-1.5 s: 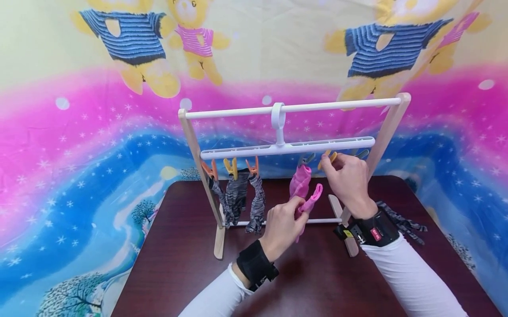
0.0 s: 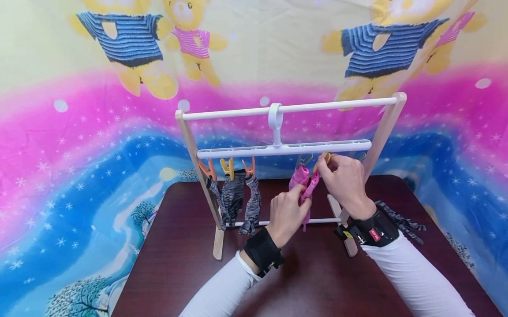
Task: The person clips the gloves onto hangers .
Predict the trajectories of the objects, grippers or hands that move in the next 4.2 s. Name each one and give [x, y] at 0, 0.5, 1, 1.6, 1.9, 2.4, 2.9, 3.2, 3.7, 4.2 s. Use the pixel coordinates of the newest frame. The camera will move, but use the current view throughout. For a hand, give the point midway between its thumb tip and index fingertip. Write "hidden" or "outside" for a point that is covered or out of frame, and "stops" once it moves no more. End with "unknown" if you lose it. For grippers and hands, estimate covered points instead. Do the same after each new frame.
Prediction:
pink glove: [308, 193] [308, 191] [309, 189] [310, 188] [312, 188] [313, 188] [313, 188] [314, 188] stops
left hand: [312, 195] [313, 191] [314, 189] [316, 187] [318, 187] [319, 187] [319, 187] [319, 188] [320, 191] [319, 195]

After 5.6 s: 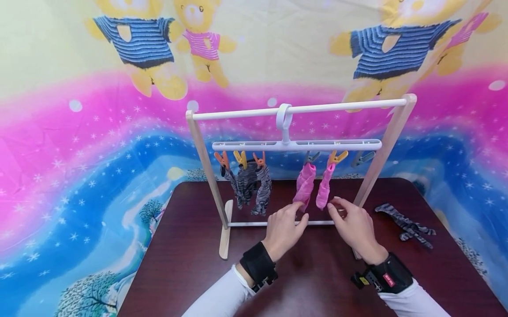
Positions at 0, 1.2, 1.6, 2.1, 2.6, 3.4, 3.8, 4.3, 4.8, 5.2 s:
left hand: [309, 210] [305, 230] [303, 234] [304, 236] [308, 236] [324, 240] [330, 243] [336, 253] [342, 257] [343, 260]
right hand: [333, 204] [328, 232] [327, 237] [329, 239] [336, 237] [357, 232] [367, 232] [376, 228] [386, 218] [393, 214]

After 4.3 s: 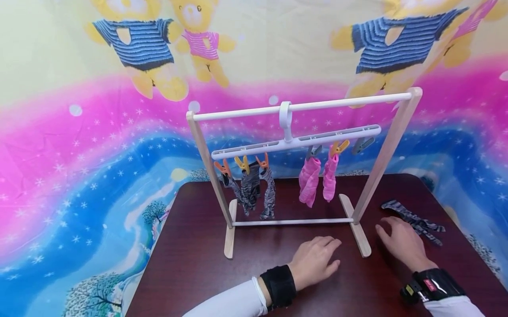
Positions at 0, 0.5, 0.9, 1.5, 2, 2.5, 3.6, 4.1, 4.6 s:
grey and black patterned glove: [415, 221] [415, 221] [415, 221] [403, 218] [400, 222] [397, 228] [392, 226] [386, 222] [384, 221]
left hand: [342, 251] [348, 255] [349, 259] [349, 262] [347, 263] [345, 249] [344, 231] [344, 229] [347, 224]
right hand: [383, 225] [393, 215] [399, 210] [405, 224] [405, 230] [399, 225] [392, 213] [392, 211] [389, 209]

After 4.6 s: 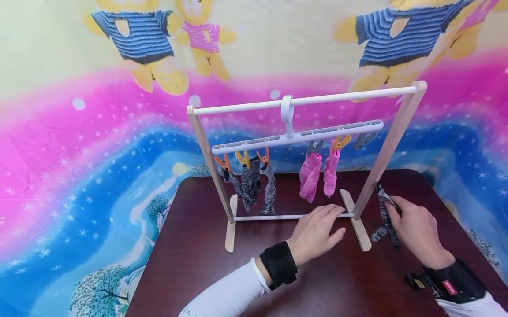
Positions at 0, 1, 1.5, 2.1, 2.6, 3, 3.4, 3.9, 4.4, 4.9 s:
grey and black patterned glove: [386, 217] [372, 215] [365, 213] stops
left hand: [348, 220] [355, 205] [361, 192] [366, 178] [371, 166] [367, 153] [366, 145] [369, 146] [372, 149] [380, 159]
right hand: [390, 204] [376, 200] [371, 198] stops

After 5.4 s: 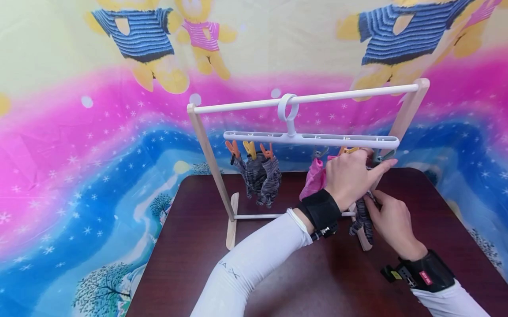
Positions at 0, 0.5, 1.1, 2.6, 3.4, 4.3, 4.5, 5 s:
grey and black patterned glove: [362, 212] [364, 213] [364, 212] [367, 205] stops
left hand: [386, 167] [384, 170] [377, 169] [372, 171] [369, 170] [374, 173] [375, 173] [373, 178]
right hand: [368, 199] [369, 198] [372, 199] [380, 190] [378, 186] stops

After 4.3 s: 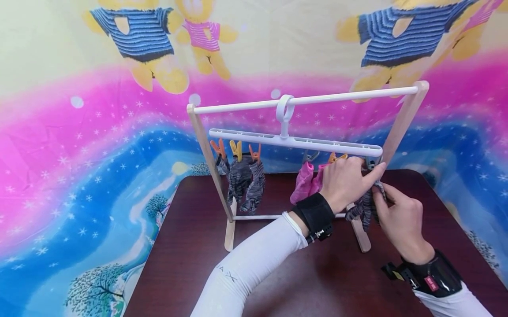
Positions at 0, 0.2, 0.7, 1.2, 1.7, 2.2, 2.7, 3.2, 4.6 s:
grey and black patterned glove: [365, 203] [367, 202] [365, 202] [365, 196] [365, 186] [359, 186] [359, 182] [357, 183] [352, 182]
left hand: [374, 174] [375, 174] [373, 178] [370, 181] [362, 192] [342, 203] [322, 213] [310, 216] [283, 219]
right hand: [379, 186] [379, 186] [377, 186] [377, 186] [378, 188] [375, 189] [375, 192] [375, 194] [354, 218]

